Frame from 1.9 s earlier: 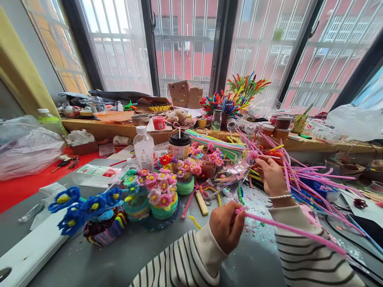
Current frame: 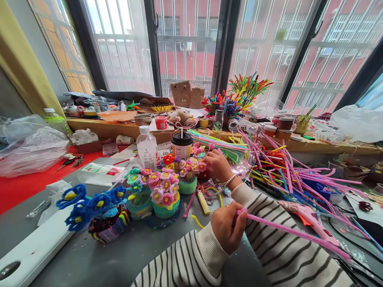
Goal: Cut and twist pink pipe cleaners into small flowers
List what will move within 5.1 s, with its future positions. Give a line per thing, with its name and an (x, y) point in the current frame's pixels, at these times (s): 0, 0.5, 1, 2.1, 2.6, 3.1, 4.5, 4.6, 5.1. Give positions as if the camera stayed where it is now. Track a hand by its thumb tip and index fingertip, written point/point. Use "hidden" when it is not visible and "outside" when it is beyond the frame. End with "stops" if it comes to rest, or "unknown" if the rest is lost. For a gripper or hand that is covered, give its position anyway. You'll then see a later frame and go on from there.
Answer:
bunch of pink pipe cleaners: (284, 229) (284, 230) (247, 183) (263, 199) (256, 198) (253, 200) (260, 205) (255, 203) (241, 197)
brown pot of pink pipe-cleaner flowers: (202, 165) (208, 163) (212, 164) stops
left hand: (243, 214)/(246, 217) (244, 214)/(246, 218) (228, 192)/(233, 200) (250, 207)/(249, 201) (246, 204)/(243, 200) (248, 208)/(242, 194) (249, 206)/(245, 199) (246, 201)/(242, 196) (237, 194)/(233, 185)
right hand: (204, 162)/(204, 164) (210, 151)/(211, 152) (229, 179)/(229, 168) (270, 198)/(263, 197) (268, 197)/(263, 191) (259, 201)/(256, 199) (261, 208)/(255, 201) (260, 210)/(253, 200) (286, 197)/(285, 187)

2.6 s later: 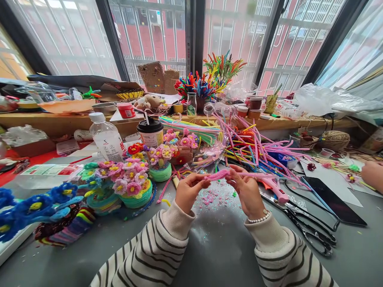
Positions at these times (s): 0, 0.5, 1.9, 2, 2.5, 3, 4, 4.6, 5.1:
bunch of pink pipe cleaners: (221, 175) (219, 177) (224, 180) (220, 179) (208, 176) (204, 178) (216, 186) (220, 186) (209, 179)
left hand: (211, 182)/(210, 178) (214, 185)/(210, 173) (214, 183)/(213, 178) (211, 179)/(210, 176) (203, 174)/(201, 167) (202, 173)/(200, 168) (206, 176)/(206, 179) (220, 192)/(219, 186) (213, 183)/(206, 180)
right hand: (231, 172)/(229, 168) (224, 177)/(222, 176) (224, 182)/(219, 178) (222, 184)/(217, 177) (246, 169)/(246, 162) (263, 167)/(247, 171) (224, 181)/(222, 182) (225, 180)/(224, 180) (216, 186)/(215, 180)

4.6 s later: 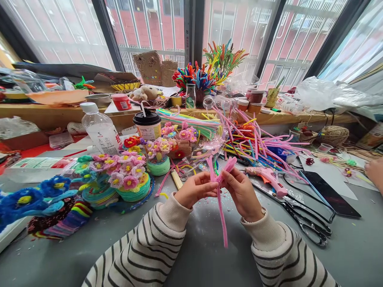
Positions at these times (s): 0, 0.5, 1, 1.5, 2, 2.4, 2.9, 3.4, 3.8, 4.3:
bunch of pink pipe cleaners: (218, 179) (208, 173) (210, 172) (213, 179) (209, 178) (217, 184) (216, 185) (217, 182) (219, 189) (211, 191)
left hand: (219, 185)/(218, 180) (212, 176)/(205, 173) (211, 176)/(209, 174) (214, 182)/(213, 166) (210, 175)/(207, 176) (217, 186)/(222, 172) (221, 193)/(218, 184) (212, 184)/(216, 185) (214, 190)/(217, 194) (214, 184)/(209, 198)
right hand: (224, 174)/(223, 174) (214, 179)/(214, 174) (217, 175)/(212, 175) (217, 180)/(217, 188) (218, 179)/(215, 183) (219, 180)/(216, 183) (218, 179)/(219, 190) (220, 184)/(217, 189) (220, 184)/(221, 196) (214, 195)/(211, 198)

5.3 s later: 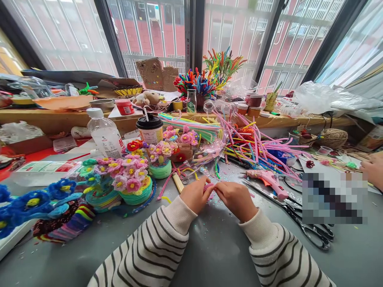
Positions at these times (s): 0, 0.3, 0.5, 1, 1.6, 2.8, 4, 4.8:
bunch of pink pipe cleaners: (211, 187) (215, 186) (213, 191) (211, 191) (211, 191) (214, 190) (205, 176) (205, 176)
left hand: (212, 186)/(210, 185) (212, 185)/(216, 182) (210, 187)/(210, 188) (211, 188)/(205, 194) (211, 188)/(205, 193) (213, 187)/(207, 197) (212, 178)/(207, 178) (215, 181)/(211, 181)
right hand: (216, 187)/(220, 193) (216, 188)/(219, 193) (215, 189)/(217, 193) (216, 189)/(219, 194) (215, 188)/(217, 192) (220, 189)/(214, 189) (213, 186)/(210, 193) (212, 190)/(211, 194)

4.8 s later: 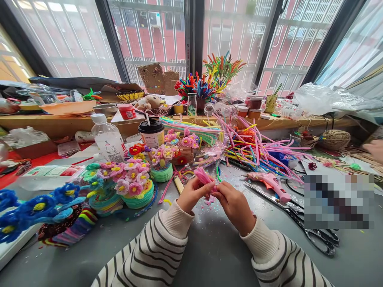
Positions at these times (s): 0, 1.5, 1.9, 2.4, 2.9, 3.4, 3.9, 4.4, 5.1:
bunch of pink pipe cleaners: (206, 179) (203, 181) (207, 177) (218, 189) (218, 184) (215, 167) (218, 183) (229, 180) (209, 171)
left hand: (216, 185)/(213, 184) (216, 186)/(213, 195) (212, 185)/(215, 186) (222, 194)/(223, 204) (209, 177)/(219, 189) (208, 176)/(214, 175) (220, 191)/(218, 201) (214, 184)/(218, 187) (206, 179)/(206, 177)
right hand: (214, 193)/(212, 197) (215, 196)/(211, 202) (216, 194)/(211, 204) (222, 185)/(220, 192) (237, 176)/(237, 179) (228, 179)/(226, 176) (225, 181)/(217, 181) (233, 175)/(226, 177) (315, 236)/(304, 221)

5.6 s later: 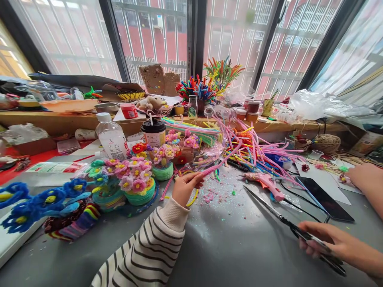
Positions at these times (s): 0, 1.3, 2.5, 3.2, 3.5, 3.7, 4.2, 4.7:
bunch of pink pipe cleaners: (209, 170) (207, 160) (209, 161) (208, 165) (208, 166) (209, 166) (212, 167) (215, 169)
large black scissors: hidden (237, 185) (225, 201) (222, 207) stops
left hand: (204, 176)/(204, 175) (191, 167)/(192, 163) (195, 170)/(192, 172) (196, 172)/(195, 176) (197, 174)/(197, 176) (199, 175)/(200, 180) (202, 175)/(202, 183) (203, 176)/(202, 185)

